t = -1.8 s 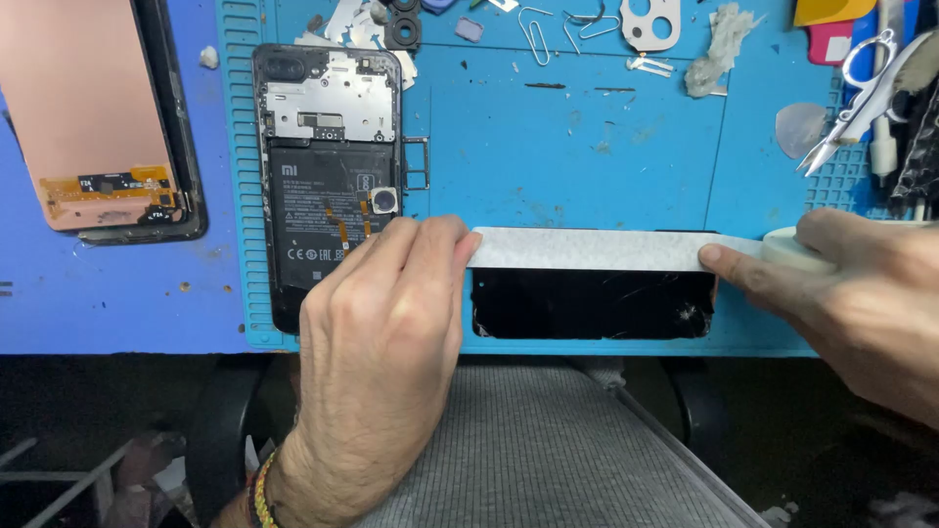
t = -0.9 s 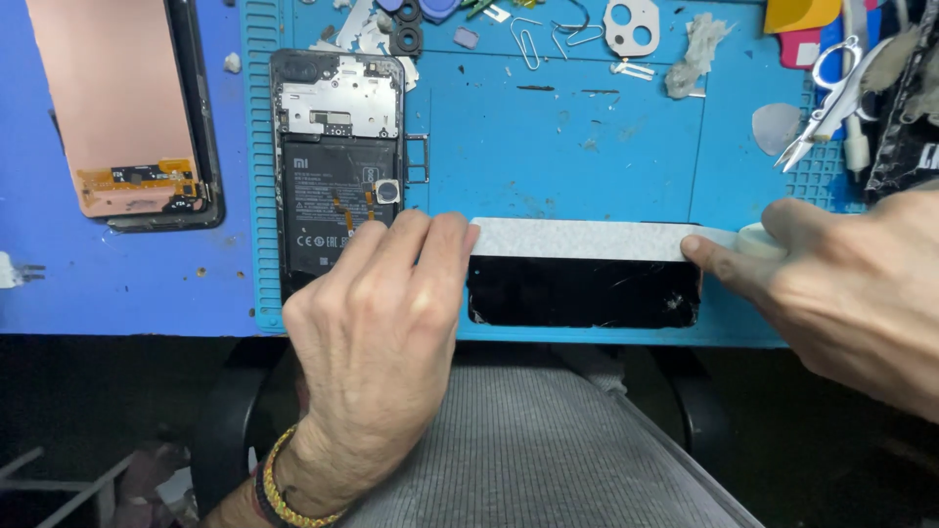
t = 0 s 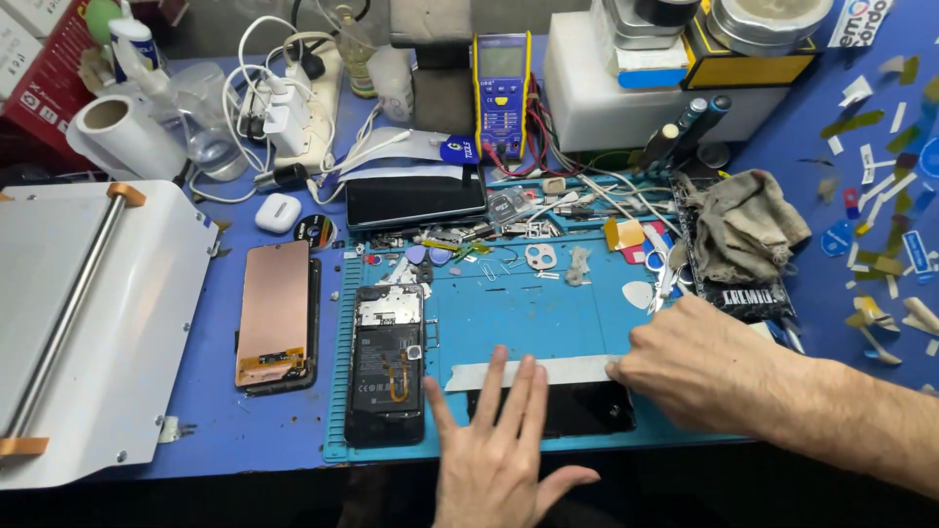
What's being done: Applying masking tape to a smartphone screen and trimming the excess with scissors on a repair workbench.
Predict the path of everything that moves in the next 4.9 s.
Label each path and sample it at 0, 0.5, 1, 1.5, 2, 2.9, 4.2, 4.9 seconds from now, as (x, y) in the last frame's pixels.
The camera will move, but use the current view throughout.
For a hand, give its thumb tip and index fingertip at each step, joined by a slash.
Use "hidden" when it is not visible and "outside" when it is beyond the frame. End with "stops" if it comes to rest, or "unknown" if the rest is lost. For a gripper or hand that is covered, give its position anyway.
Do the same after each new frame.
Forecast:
roll of masking tape: (754, 334) (752, 338) hidden hidden hidden hidden (798, 342) (736, 383)
strip of masking tape: (531, 373) (530, 372) (536, 377) (536, 379) (541, 378) (544, 378) (518, 382) (548, 380)
left hand: (602, 478)/(540, 366) (543, 467)/(481, 370) (670, 489)/(595, 361) (625, 499)/(556, 372) (677, 487)/(615, 363) (663, 458)/(614, 355) (635, 364)/(620, 358) (613, 363)/(623, 364)
right hand: (645, 370)/(644, 374) (648, 371)/(644, 378) (647, 371)/(663, 380) (653, 378)/(654, 374) (644, 397)/(663, 360) (639, 374)/(703, 379) (644, 364)/(676, 362) (659, 407)/(669, 419)

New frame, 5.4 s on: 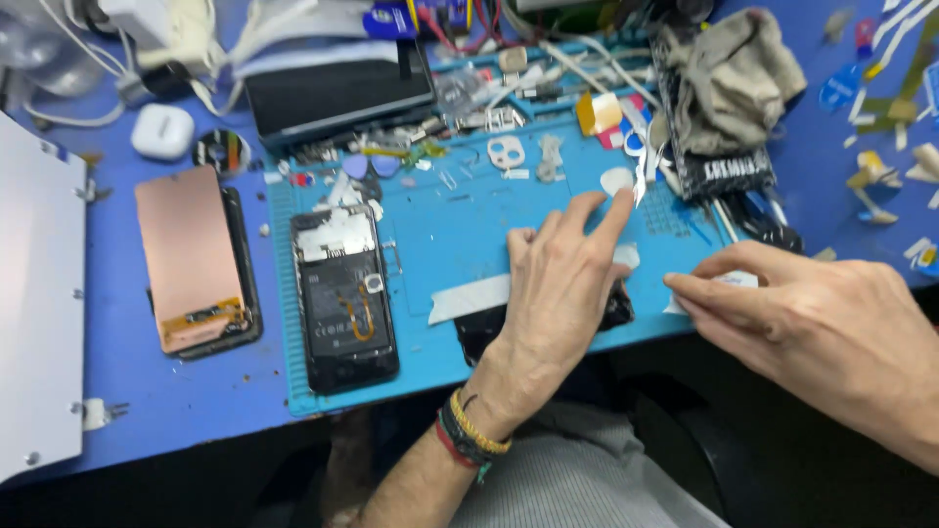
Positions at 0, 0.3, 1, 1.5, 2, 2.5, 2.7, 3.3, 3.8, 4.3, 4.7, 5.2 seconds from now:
roll of masking tape: (737, 290) (695, 271) (635, 359) (693, 306) (689, 274) (709, 269) (711, 268) (715, 272) (699, 276) stops
strip of masking tape: hidden hidden hidden (560, 351) (555, 321) (545, 322) (543, 323) (549, 322) (540, 319) stops
left hand: (622, 269)/(626, 190) (659, 291)/(644, 253) (557, 346)/(538, 370) (478, 350)/(456, 388) (447, 330)/(431, 362) stops
right hand: (690, 303)/(677, 287) (673, 304)/(648, 242) (673, 391)/(585, 328) (730, 369)/(653, 324) (634, 324)/(547, 264) (709, 319)/(633, 284) (715, 301)/(639, 283) (718, 329)/(657, 289) (697, 295)/(623, 280) (691, 299)/(624, 280) (697, 298)/(625, 279) (700, 321)/(622, 279)

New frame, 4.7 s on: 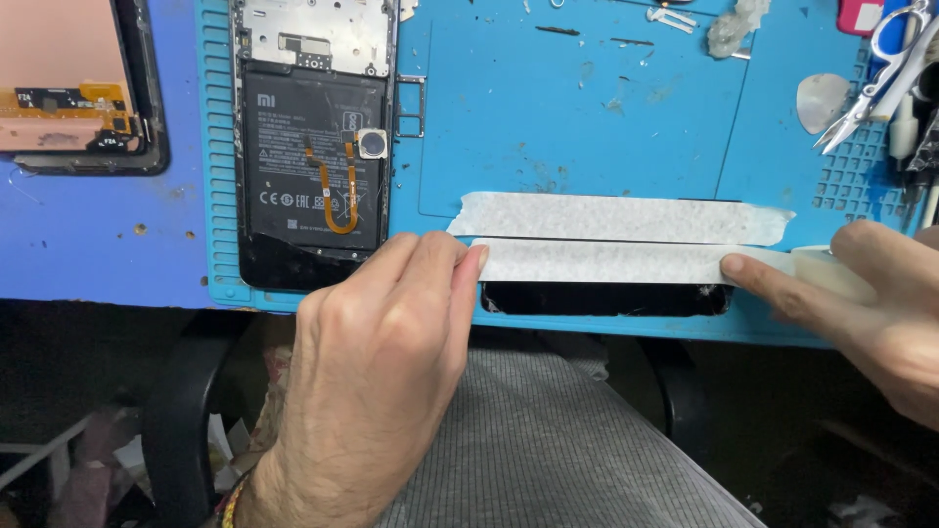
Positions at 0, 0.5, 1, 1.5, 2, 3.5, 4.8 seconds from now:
roll of masking tape: (847, 276) (845, 274) (844, 273) (843, 273) (842, 273) outside outside
strip of masking tape: (606, 261) (604, 260) (604, 259) (601, 259) (603, 258) (643, 266) (614, 274)
left hand: (476, 253)/(437, 306) (478, 253)/(441, 301) (479, 253)/(440, 302) (479, 251)/(442, 299) (486, 250)/(450, 296) (642, 405)/(628, 247) (687, 393)/(782, 258)
right hand: (817, 297)/(737, 237) (804, 328)/(731, 234) (846, 287)/(742, 226) (824, 301)/(729, 230) (823, 310)/(732, 231) (791, 300)/(774, 265) (825, 270)/(818, 284)

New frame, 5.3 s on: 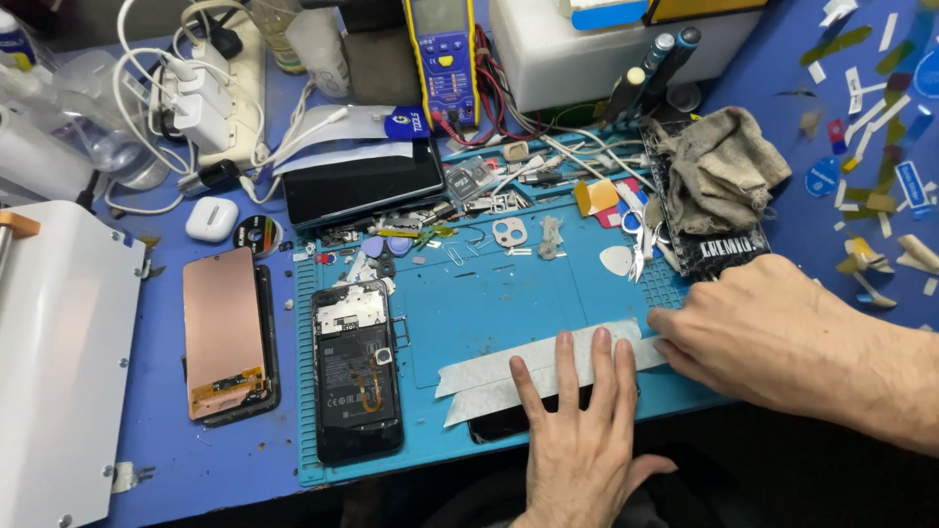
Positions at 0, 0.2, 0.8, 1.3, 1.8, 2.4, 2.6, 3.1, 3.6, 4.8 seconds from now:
roll of masking tape: (811, 313) (812, 308) (795, 317) (782, 324) (761, 391) (706, 432) (681, 439) (633, 495) (740, 395) (711, 361)
strip of masking tape: (547, 384) (547, 384) (517, 393) (512, 395) (542, 386) stops
strip of masking tape: hidden hidden hidden hidden hidden hidden hidden hidden (566, 453) (556, 422)
left hand: (675, 473)/(626, 343) (662, 468)/(622, 342) (603, 359)/(616, 353) (606, 349)/(615, 346) (599, 351)/(616, 354) (637, 433)/(603, 409) (620, 466)/(617, 440) (577, 495)/(557, 516) (459, 456)/(441, 486) (465, 438)/(442, 461)
right hand: (661, 341)/(700, 333) (669, 336)/(680, 332) (651, 344)/(691, 349) (698, 356)/(700, 368) (676, 432)/(670, 415) (671, 452)/(657, 400) (655, 483)/(607, 417) outside/(589, 473) (791, 477)/(682, 417) (718, 424)/(641, 380)

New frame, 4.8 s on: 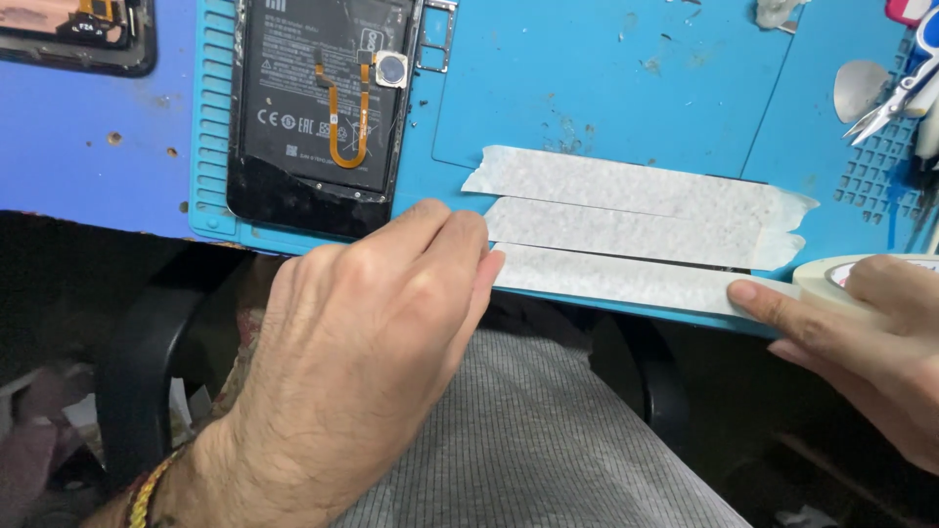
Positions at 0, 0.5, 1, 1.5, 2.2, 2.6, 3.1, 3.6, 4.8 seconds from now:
roll of masking tape: (866, 290) (861, 288) (864, 288) (865, 288) (863, 288) (864, 285) (900, 271) outside outside
strip of masking tape: (616, 280) (614, 278) (612, 277) (613, 277) (612, 275) (613, 273) (629, 267) (617, 259) (621, 267)
left hand: (490, 259)/(446, 281) (490, 261)/(440, 287) (493, 263)/(444, 288) (492, 262)/(445, 287) (492, 259)/(445, 288) (490, 254)/(445, 290) (474, 261)/(476, 290) (483, 230)/(449, 276) (547, 374)/(544, 270)
right hand: (792, 354)/(737, 267) (783, 347)/(735, 265) (777, 348)/(740, 258) (774, 358)/(740, 256) (776, 348)/(731, 258) (787, 349)/(737, 254) (807, 335)/(730, 258) (801, 300)/(760, 277) (788, 306)/(760, 285)

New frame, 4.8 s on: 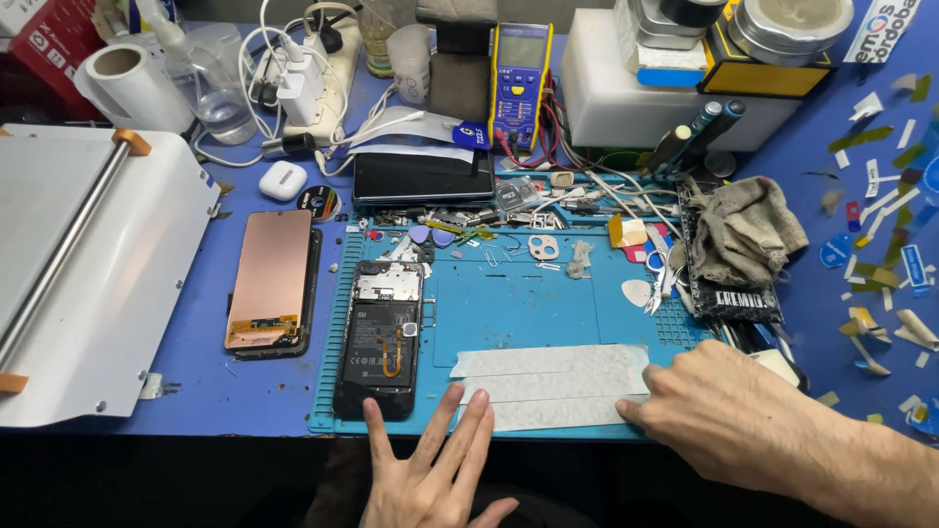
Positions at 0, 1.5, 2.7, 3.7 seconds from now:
roll of masking tape: (766, 370) (763, 361) hidden (807, 385)
strip of masking tape: (549, 414) (547, 417) (557, 420) (509, 427)
left hand: (525, 500)/(492, 412) (655, 522)/(619, 401) (633, 485)/(615, 401) (608, 395)/(620, 397)
right hand: (667, 420)/(647, 412) (657, 434)/(669, 411) (665, 404)/(718, 417) (654, 399)/(697, 417)

